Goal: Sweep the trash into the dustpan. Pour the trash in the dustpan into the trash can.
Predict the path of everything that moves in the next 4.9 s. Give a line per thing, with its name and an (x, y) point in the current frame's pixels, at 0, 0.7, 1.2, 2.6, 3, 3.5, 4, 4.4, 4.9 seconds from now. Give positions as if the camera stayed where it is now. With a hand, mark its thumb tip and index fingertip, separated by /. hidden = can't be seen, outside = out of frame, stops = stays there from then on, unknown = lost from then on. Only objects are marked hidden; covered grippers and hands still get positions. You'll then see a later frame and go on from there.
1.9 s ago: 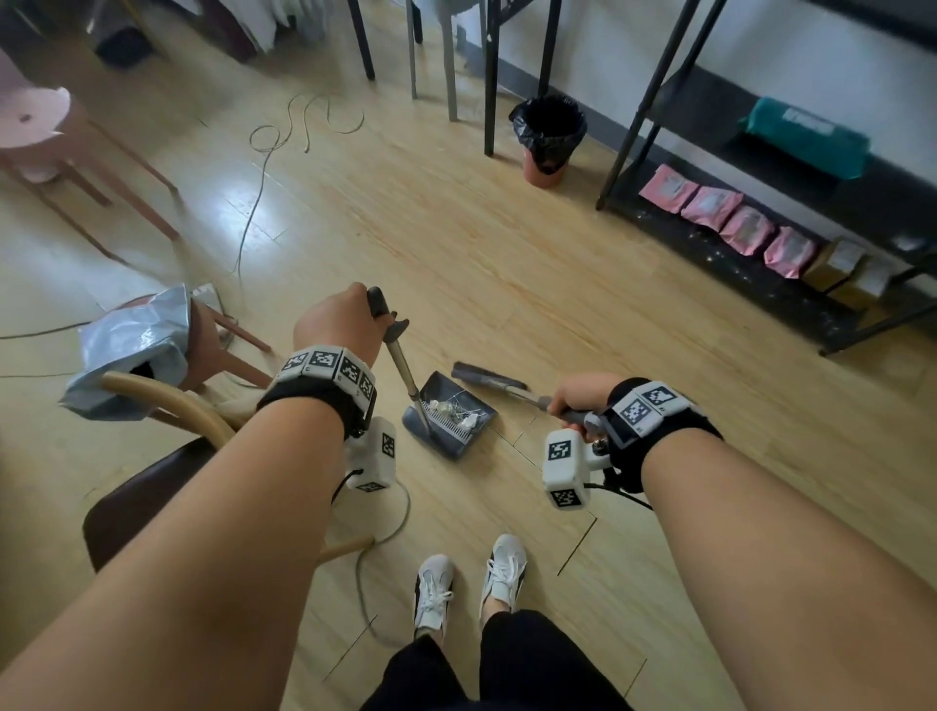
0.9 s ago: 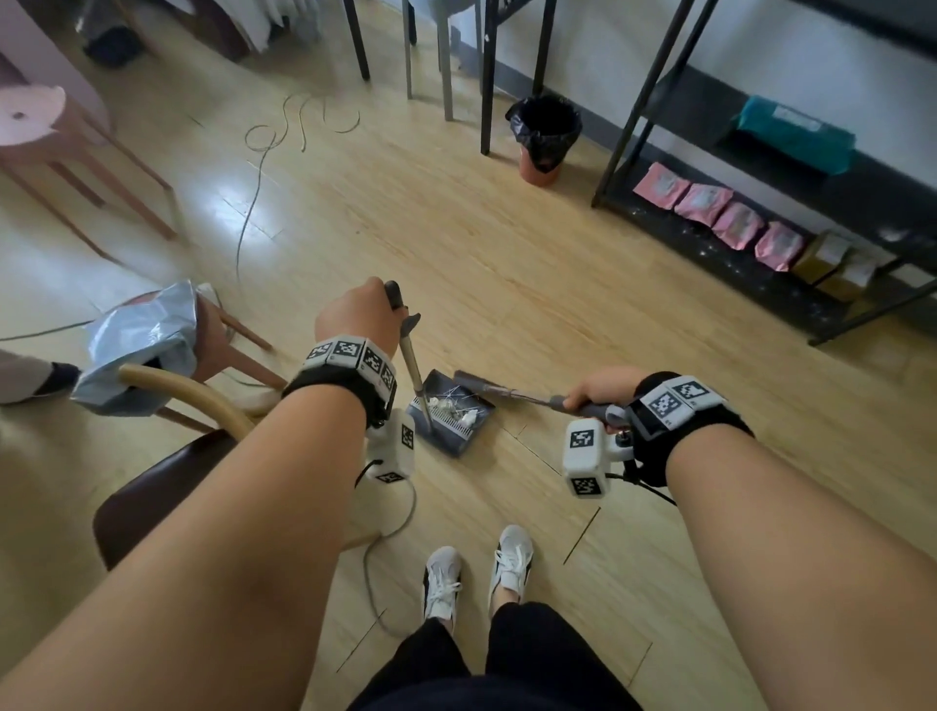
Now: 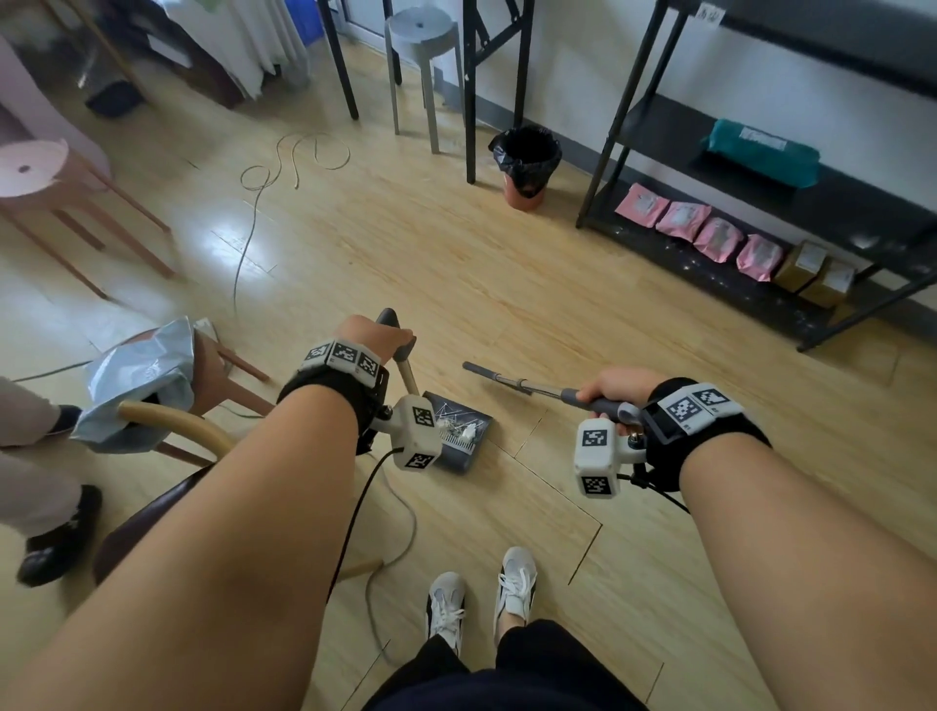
gray long-handled dustpan: (455, 432) (470, 253) (463, 85) outside outside outside outside outside outside
gray broom with metal pole: (539, 390) (545, 229) (526, 69) outside (519, 1) (521, 10) (511, 14) outside outside
pile of white paper scraps: (460, 432) (473, 286) (481, 160) (515, 61) (518, 99) (511, 113) stops
left hand: (405, 344)/(388, 351) (435, 177)/(417, 192) (446, 18)/(425, 35) outside (460, 20)/(450, 18) (457, 20)/(455, 14) (458, 24)/(459, 22) outside outside
right hand: (579, 400)/(596, 419) (573, 251)/(577, 259) (540, 114)/(542, 117) (528, 26)/(528, 30) (520, 35)/(521, 51) (519, 44)/(521, 61) (509, 47)/(513, 63) (501, 25)/(499, 29) (517, 15)/(515, 20)

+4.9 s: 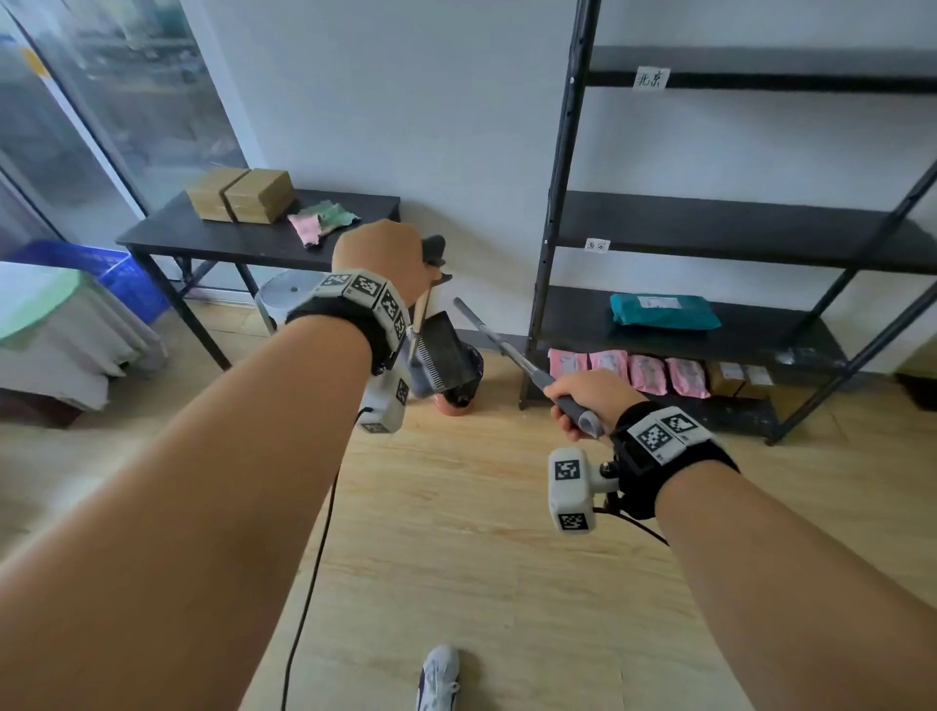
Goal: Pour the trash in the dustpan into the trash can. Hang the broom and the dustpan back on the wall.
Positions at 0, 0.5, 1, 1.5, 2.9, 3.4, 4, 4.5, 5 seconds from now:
gray long-handled dustpan: (438, 356) (497, 489) (482, 464) (467, 461) (442, 433) (434, 430) (435, 423) (444, 429) (452, 426)
gray broom with metal pole: (520, 359) (569, 460) (529, 452) (509, 420) (461, 378) (452, 379) (457, 391) (458, 373) (501, 339)
left hand: (437, 262)/(409, 266) (480, 360)/(453, 358) (480, 385)/(462, 381) (445, 374)/(445, 376) (436, 366)/(441, 354) (433, 364)/(439, 353) (433, 370)/(436, 354) (430, 370)/(438, 353) (469, 313)/(483, 298)
right hand: (549, 396)/(553, 404) (594, 477)/(600, 488) (549, 451)/(551, 456) (536, 415)/(522, 398) (461, 351)/(458, 343) (454, 347)/(452, 342) (463, 374)/(465, 372) (461, 360)/(458, 351) (496, 361)/(501, 351)

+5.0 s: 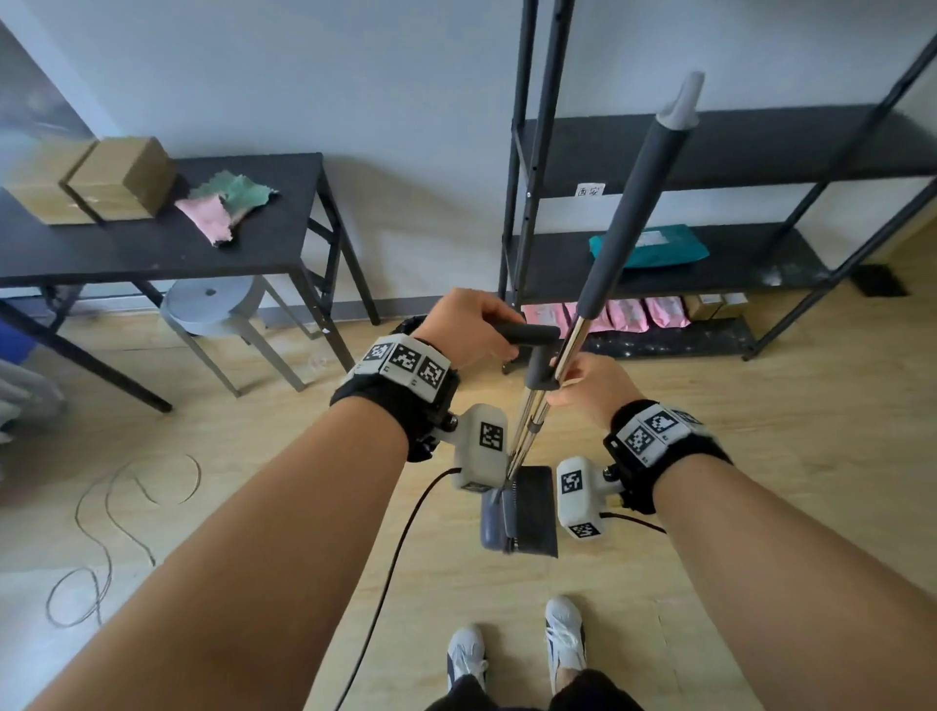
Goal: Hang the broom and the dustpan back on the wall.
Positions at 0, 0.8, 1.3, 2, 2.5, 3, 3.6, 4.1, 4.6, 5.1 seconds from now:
gray long-handled dustpan: (520, 510) (889, 541) outside outside outside outside outside outside outside outside
gray broom with metal pole: (556, 374) outside outside outside outside outside outside outside outside outside
left hand: (513, 351)/(525, 325) outside outside outside outside outside outside outside outside outside
right hand: (549, 399)/(548, 382) outside outside outside outside outside outside outside outside outside

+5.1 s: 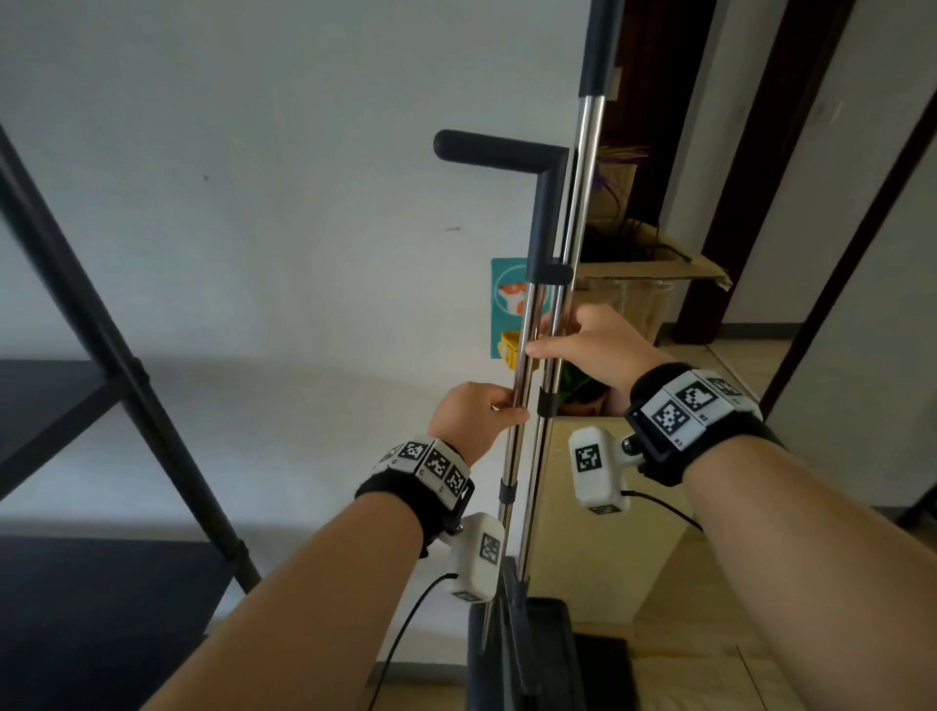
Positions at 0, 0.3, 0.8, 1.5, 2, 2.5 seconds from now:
gray long-handled dustpan: (527, 655) (525, 656) (507, 660) (555, 666) (546, 639) (547, 659)
right hand: (522, 346)/(527, 330) (525, 343)/(534, 324) (524, 341)/(535, 314) (526, 339)/(527, 306) (523, 331)/(543, 304) (537, 333)/(550, 325)

